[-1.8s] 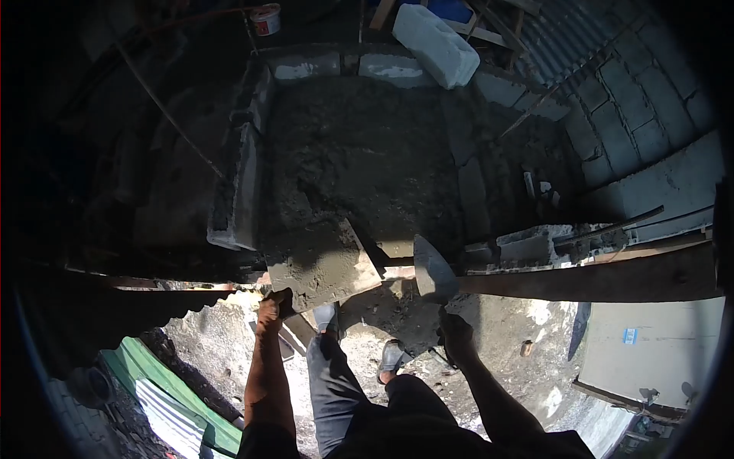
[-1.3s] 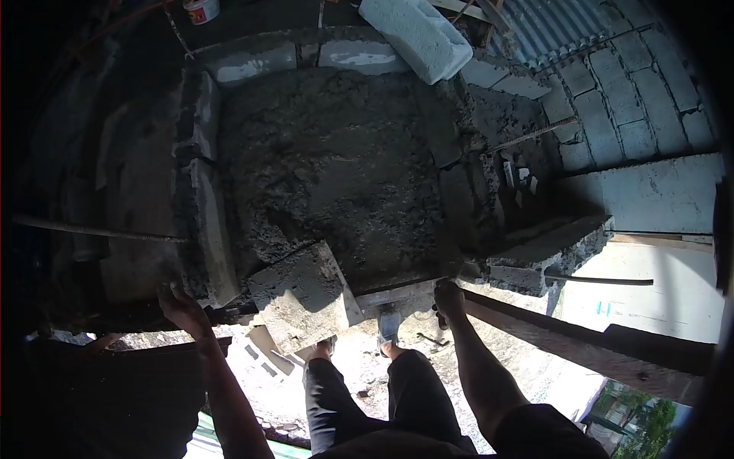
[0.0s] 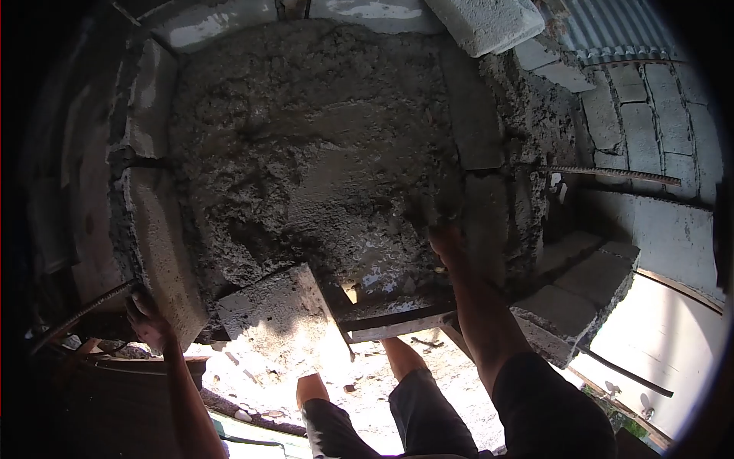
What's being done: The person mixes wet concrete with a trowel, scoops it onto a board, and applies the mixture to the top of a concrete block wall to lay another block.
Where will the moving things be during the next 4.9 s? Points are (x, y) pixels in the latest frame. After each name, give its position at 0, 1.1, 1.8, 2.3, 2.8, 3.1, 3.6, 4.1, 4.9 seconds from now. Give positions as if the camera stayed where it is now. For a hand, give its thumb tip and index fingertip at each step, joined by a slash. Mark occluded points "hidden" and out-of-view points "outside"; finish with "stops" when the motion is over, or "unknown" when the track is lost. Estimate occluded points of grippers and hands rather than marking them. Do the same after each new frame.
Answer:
pointed trowel with yellow handle: (434, 201) (408, 288) (464, 288) (448, 155) (383, 131) (359, 116) (322, 110) (322, 106) (312, 95)
right hand: (431, 234)/(433, 230) (375, 310)/(377, 311) (459, 325)/(464, 305) (450, 194)/(449, 182) (375, 161)/(377, 161) (383, 152)/(388, 161) (358, 146)/(358, 135) (330, 136)/(333, 132) (347, 122)/(347, 116)

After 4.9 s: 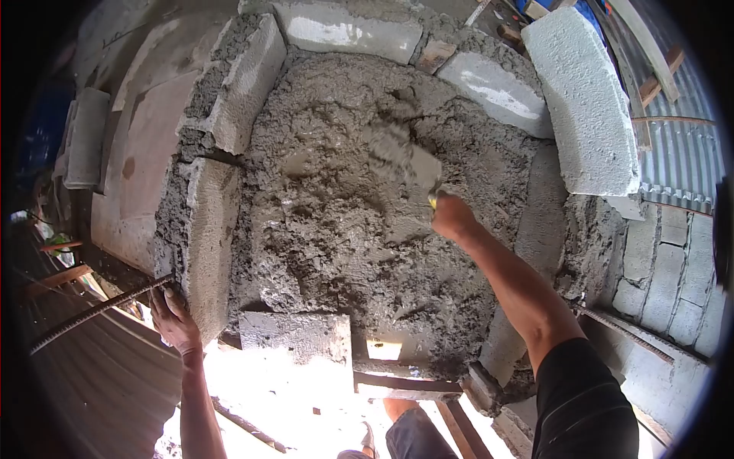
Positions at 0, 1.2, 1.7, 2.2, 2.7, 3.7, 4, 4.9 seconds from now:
pointed trowel with yellow handle: (417, 164) (396, 83) (383, 237) (398, 123) (393, 218) (381, 181) (334, 68) (351, 131)
right hand: (440, 208)/(441, 199) (426, 127)/(428, 121) (422, 267)/(413, 257) (423, 169)/(424, 163) (452, 241)/(441, 227) (433, 203)/(428, 193) (370, 105)/(369, 93) (402, 175)/(396, 161)

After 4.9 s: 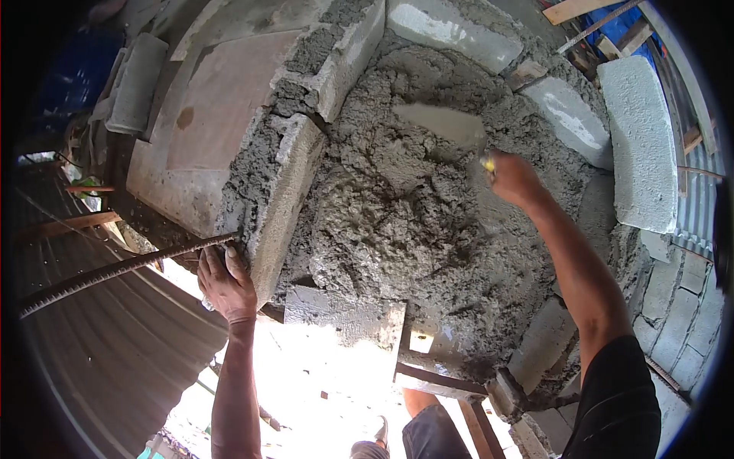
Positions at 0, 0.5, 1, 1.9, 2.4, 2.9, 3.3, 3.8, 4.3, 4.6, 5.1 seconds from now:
pointed trowel with yellow handle: (450, 125) (418, 212) (443, 149) (436, 243) (520, 351) (486, 450) outside outside outside outside outside
left hand: (231, 250)/(207, 245) (232, 250)/(207, 243) (232, 252)/(207, 244) (234, 254)/(207, 243) (239, 258)/(213, 242) (233, 252)/(210, 239) (341, 450)/(296, 425) outside outside outside outside
right hand: (491, 177)/(486, 163) (459, 246)/(452, 234) (455, 202)/(453, 195) (453, 297)/(452, 288) (494, 384)/(500, 378) outside outside outside outside outside outside

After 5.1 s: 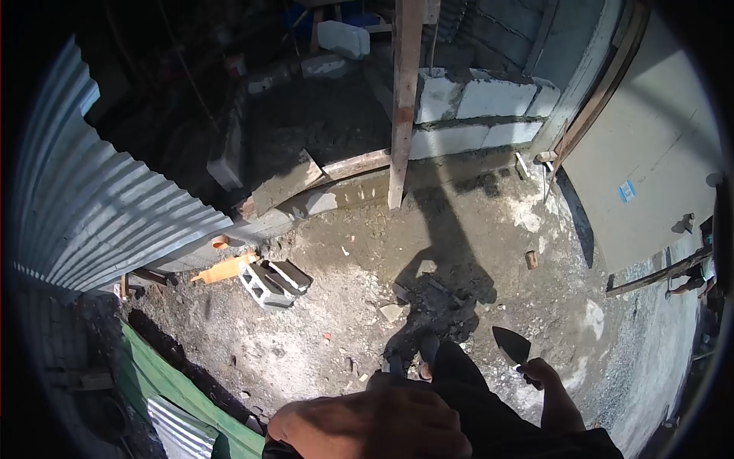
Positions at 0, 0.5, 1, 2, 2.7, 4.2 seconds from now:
pointed trowel with yellow handle: (513, 347) (501, 343) (469, 272) (340, 127) (331, 120) (311, 123)
left hand: outside (617, 250)/(629, 202) (276, 227)/(271, 202) (271, 186)/(275, 188) (274, 186)/(278, 191) (244, 187)/(250, 200)
right hand: (518, 370)/(526, 377) (512, 363)/(514, 366) (481, 289)/(489, 293) (351, 141)/(357, 144) (339, 128)/(345, 126) (324, 127)/(324, 127)

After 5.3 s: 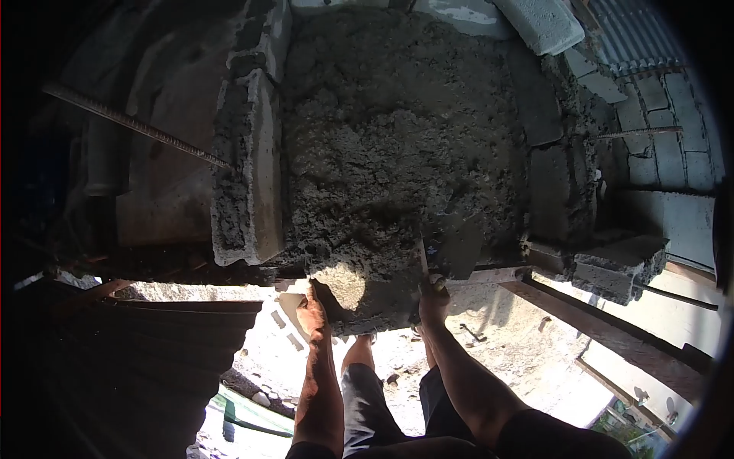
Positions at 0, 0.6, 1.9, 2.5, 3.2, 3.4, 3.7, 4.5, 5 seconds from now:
square wooden mortar board: (365, 281) (381, 341) (580, 408) (659, 346) (675, 303) (673, 302) (673, 300) (683, 304) (684, 303)
pointed trowel with yellow handle: (423, 255) (482, 319) (590, 417) (671, 344) (690, 289) (690, 289) (690, 288) (689, 308) (686, 285)
left hand: (311, 295)/(316, 295) (298, 363)/(300, 353) (577, 414)/(563, 417) (658, 354)/(649, 358) (671, 312)/(668, 321) (668, 309)/(663, 315) (673, 307)/(665, 309) (679, 314)/(676, 309) (679, 310)/(676, 310)
right hand: (423, 276)/(428, 287) (440, 354)/(438, 356) (571, 424)/(569, 425) (658, 355)/(655, 356) (679, 306)/(678, 303) (680, 307)/(679, 304) (680, 308)/(678, 304) (690, 326)/(689, 324) (687, 300)/(686, 299)

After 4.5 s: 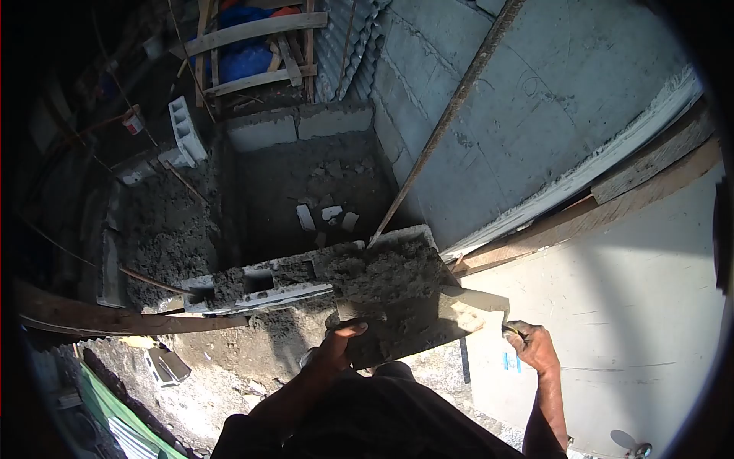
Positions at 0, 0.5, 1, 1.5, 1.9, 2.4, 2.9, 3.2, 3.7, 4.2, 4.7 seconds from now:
pointed trowel with yellow handle: (479, 303) (463, 269) (473, 248) (442, 270) (424, 269) (442, 244) (413, 254) (385, 301) (434, 269) (391, 289) (421, 259)
left hand: (364, 326)/(376, 320) (361, 320)/(377, 322) (365, 324)/(376, 318) (363, 327)/(374, 325) (364, 324)/(377, 318) (363, 325)/(373, 318) (364, 328)/(375, 320) (381, 335)/(388, 325) (380, 335)/(387, 332) (390, 332)/(397, 322) (380, 329)/(388, 321)
right hand: (508, 334)/(512, 329) (486, 290)/(494, 289) (498, 288)/(499, 284) (471, 299)/(479, 299) (471, 297)/(475, 289) (468, 275)/(473, 271) (452, 284)/(456, 280) (431, 318)/(429, 309) (474, 299)/(479, 296) (441, 316)/(440, 304) (462, 289)/(463, 284)

